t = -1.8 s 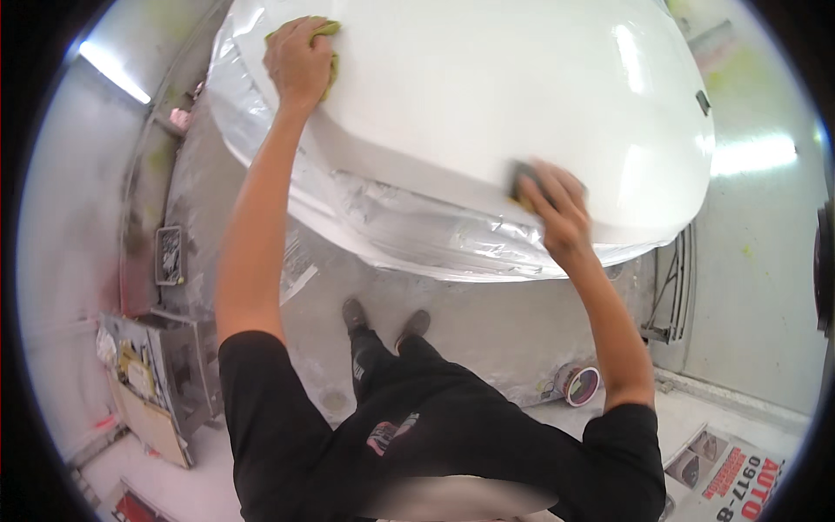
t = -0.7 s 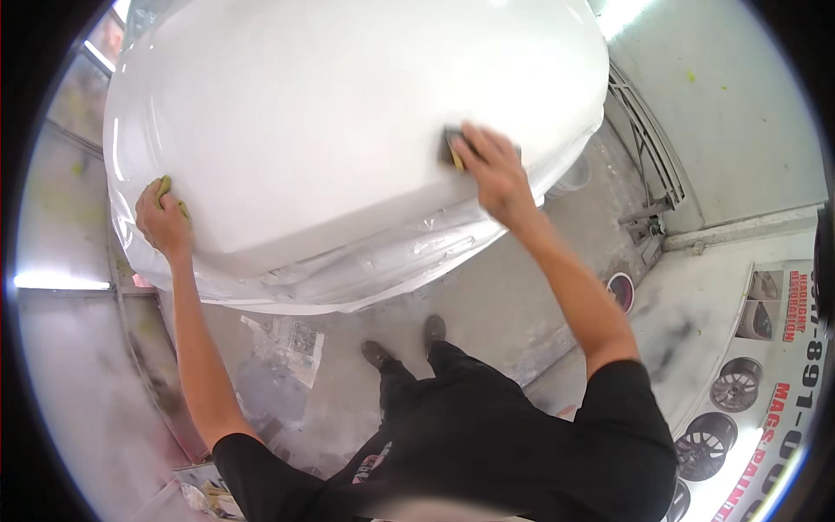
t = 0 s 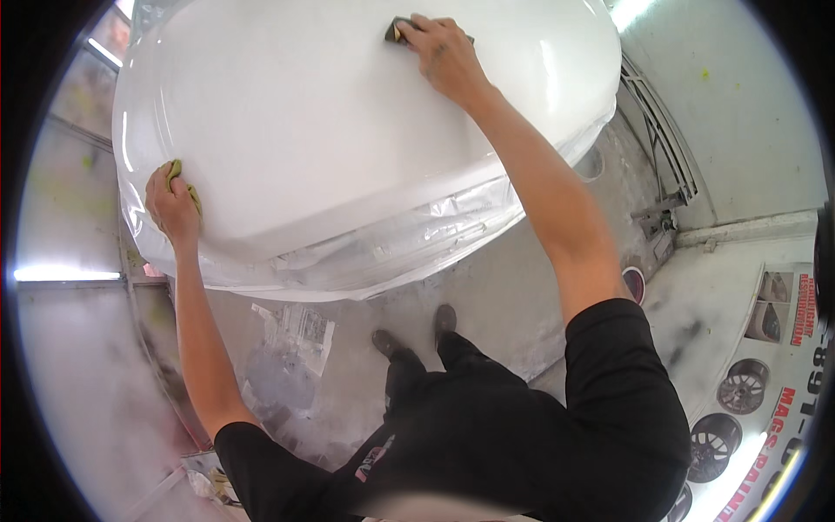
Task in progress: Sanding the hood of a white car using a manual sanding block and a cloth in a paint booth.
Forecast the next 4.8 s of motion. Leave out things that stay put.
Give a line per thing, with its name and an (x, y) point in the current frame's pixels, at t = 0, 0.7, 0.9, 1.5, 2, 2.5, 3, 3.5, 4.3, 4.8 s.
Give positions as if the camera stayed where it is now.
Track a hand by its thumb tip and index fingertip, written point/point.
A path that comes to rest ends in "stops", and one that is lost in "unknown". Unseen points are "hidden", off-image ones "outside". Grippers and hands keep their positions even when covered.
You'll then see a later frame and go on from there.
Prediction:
dark sanding block with sandpaper: (407, 31) (461, 153) (393, 24) (520, 52) (520, 49) (522, 47) (518, 48) (522, 50) (517, 50) (514, 50)
yellow-green cloth: (181, 183) (180, 176) (179, 176) (161, 176) stops
left hand: (177, 180)/(177, 162) (182, 179)/(179, 162) (180, 178)/(179, 160) (376, 157)/(339, 112) (504, 165)/(491, 115) (298, 204)/(247, 182) (465, 211)/(431, 163) (286, 173)/(240, 155) (392, 151)/(350, 114) (479, 112)/(455, 64)
right hand: (433, 61)/(407, 40) (471, 142)/(443, 117) (417, 43)/(393, 29) (525, 71)/(529, 49) (524, 64)/(526, 43) (525, 60)/(526, 43) (520, 64)/(522, 44) (527, 63)/(530, 44) (521, 69)/(522, 46) (514, 70)/(519, 47)

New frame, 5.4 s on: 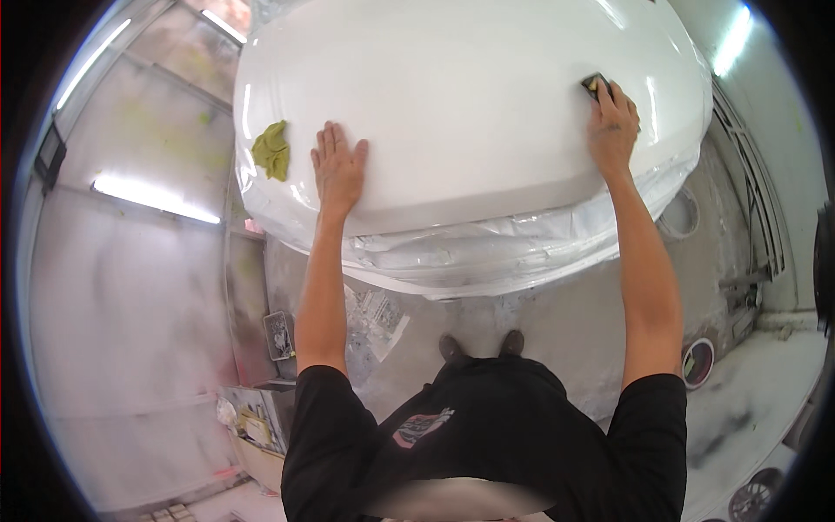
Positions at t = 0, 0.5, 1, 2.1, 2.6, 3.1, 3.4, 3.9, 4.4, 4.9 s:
dark sanding block with sandpaper: (596, 87) (458, 94) (299, 171) (277, 174) (305, 107) (296, 134) (284, 61) (288, 51) (291, 50) (283, 45)
yellow-green cloth: (271, 150) (271, 150) (271, 150) (304, 135) (468, 70) (473, 45) stops
left hand: (374, 144)/(343, 124) (366, 157)/(366, 147) (286, 169)/(289, 166) (288, 180)/(272, 173) (320, 113)/(312, 104) (306, 133)/(301, 125) (290, 69)/(286, 67) (292, 57)/(288, 57) (296, 56)/(292, 57) (289, 50)/(286, 51)
right hand: (598, 105)/(600, 83) (471, 111)/(465, 101) (305, 157)/(309, 135) (312, 131)/(307, 119) (468, 61)/(473, 49) (470, 38)/(474, 22) (475, 37)/(476, 23) (475, 33)/(477, 18) stops

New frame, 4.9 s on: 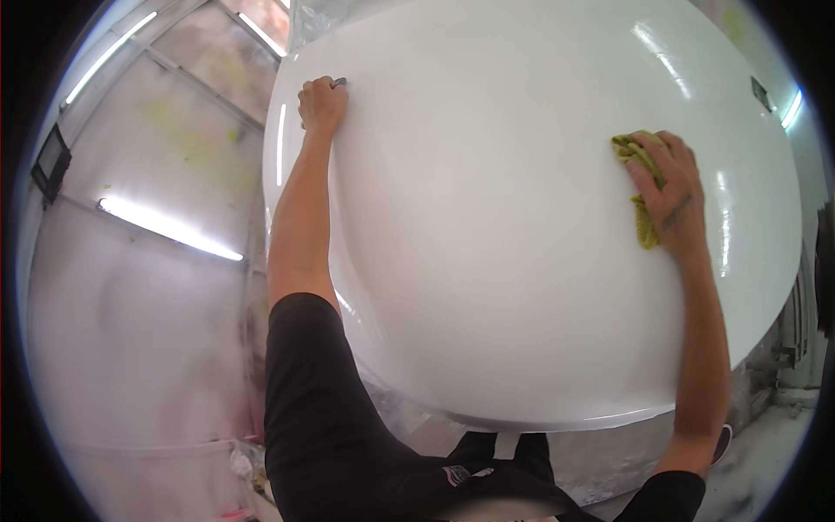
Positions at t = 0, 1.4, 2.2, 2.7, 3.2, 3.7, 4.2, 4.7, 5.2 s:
dark sanding block with sandpaper: (335, 85) (368, 198) (346, 76) (344, 76) (355, 78) (346, 77) (374, 79) (395, 73) (403, 77)
left hand: (344, 95)/(339, 94) (373, 196)/(371, 184) (352, 91)/(345, 88) (349, 86)/(342, 84) (358, 94)/(353, 90) (351, 86)/(342, 84) (379, 93)/(373, 90) (403, 86)/(396, 83) (409, 84)/(403, 80)

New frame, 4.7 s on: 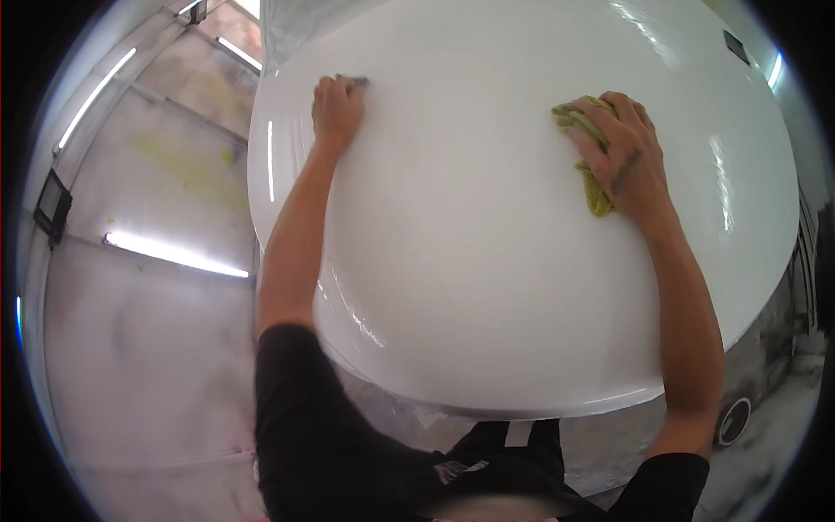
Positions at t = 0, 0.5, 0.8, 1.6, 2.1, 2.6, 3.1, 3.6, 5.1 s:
dark sanding block with sandpaper: (351, 85) (358, 87) (406, 158) (421, 66) (379, 66) (367, 103) (353, 132) (353, 170) (320, 185)
yellow-green cloth: (584, 144) (586, 147) (581, 137) (501, 69) (657, 126) (660, 125) stops
left hand: (360, 96)/(354, 94) (364, 93)/(359, 90) (415, 174)/(412, 160) (429, 83)/(425, 77) (386, 78)/(381, 76) (374, 113)/(370, 108) (358, 134)/(355, 129) (357, 166)/(352, 156) (324, 168)/(320, 157)
right hand: (585, 132)/(588, 107) (591, 136)/(585, 109) (579, 134)/(566, 106) (500, 66)/(491, 52) (665, 121)/(668, 104) (668, 124)/(670, 105) (672, 123)/(674, 104) stops

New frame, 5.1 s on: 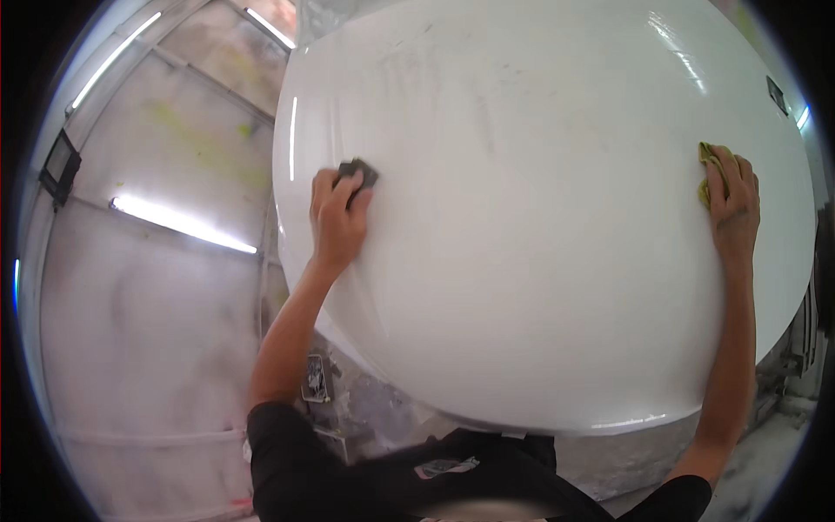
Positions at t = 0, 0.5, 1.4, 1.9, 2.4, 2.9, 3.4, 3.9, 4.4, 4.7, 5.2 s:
dark sanding block with sandpaper: (357, 175) (359, 201) (404, 66) (449, 37) (464, 33) (475, 42) (453, 55) (432, 59) (446, 78) (470, 93) (495, 64)
yellow-green cloth: (708, 170) (709, 168) (706, 160) (702, 161) (699, 157) (695, 157) (703, 159) (711, 161) (703, 164) (683, 181) (682, 189)
left hand: (363, 158)/(360, 146) (366, 196)/(362, 181) (411, 80)/(403, 77) (457, 54)/(448, 48) (466, 46)/(456, 46) (478, 54)/(471, 49) (459, 69)/(451, 64) (436, 69)/(429, 64) (454, 85)/(447, 78) (474, 109)/(468, 101) (497, 82)/(490, 77)
right hand: (720, 169)/(721, 150) (720, 165)/(723, 147) (709, 159)/(712, 141) (708, 162)/(712, 142) (702, 160)/(706, 143) (698, 163)/(702, 144) (708, 163)/(712, 142) (716, 162)/(718, 141) (707, 168)/(709, 143) (689, 186)/(689, 158) (683, 205)/(680, 178)

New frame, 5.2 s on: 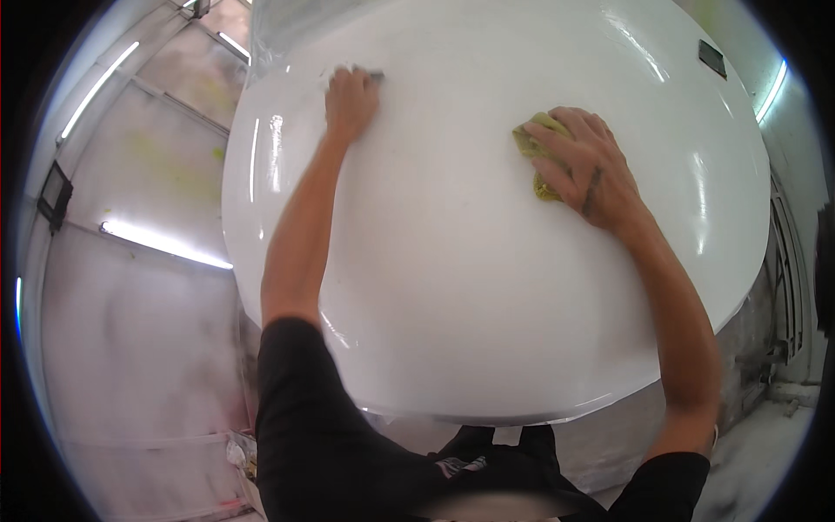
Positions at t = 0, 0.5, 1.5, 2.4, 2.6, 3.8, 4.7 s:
dark sanding block with sandpaper: (370, 77) (390, 56) (407, 49) (416, 103) (423, 33) (456, 75) (465, 31)
left hand: (373, 93)/(369, 90) (395, 74)/(387, 72) (409, 58)/(400, 57) (421, 119)/(417, 111) (425, 45)/(419, 47) (462, 91)/(456, 81) (471, 46)/(465, 43)
right hand: (546, 167)/(535, 138) (555, 164)/(544, 133) (542, 153)/(536, 133) (533, 154)/(532, 131) (538, 151)/(536, 130) (542, 143)/(540, 132) (549, 141)/(545, 131)

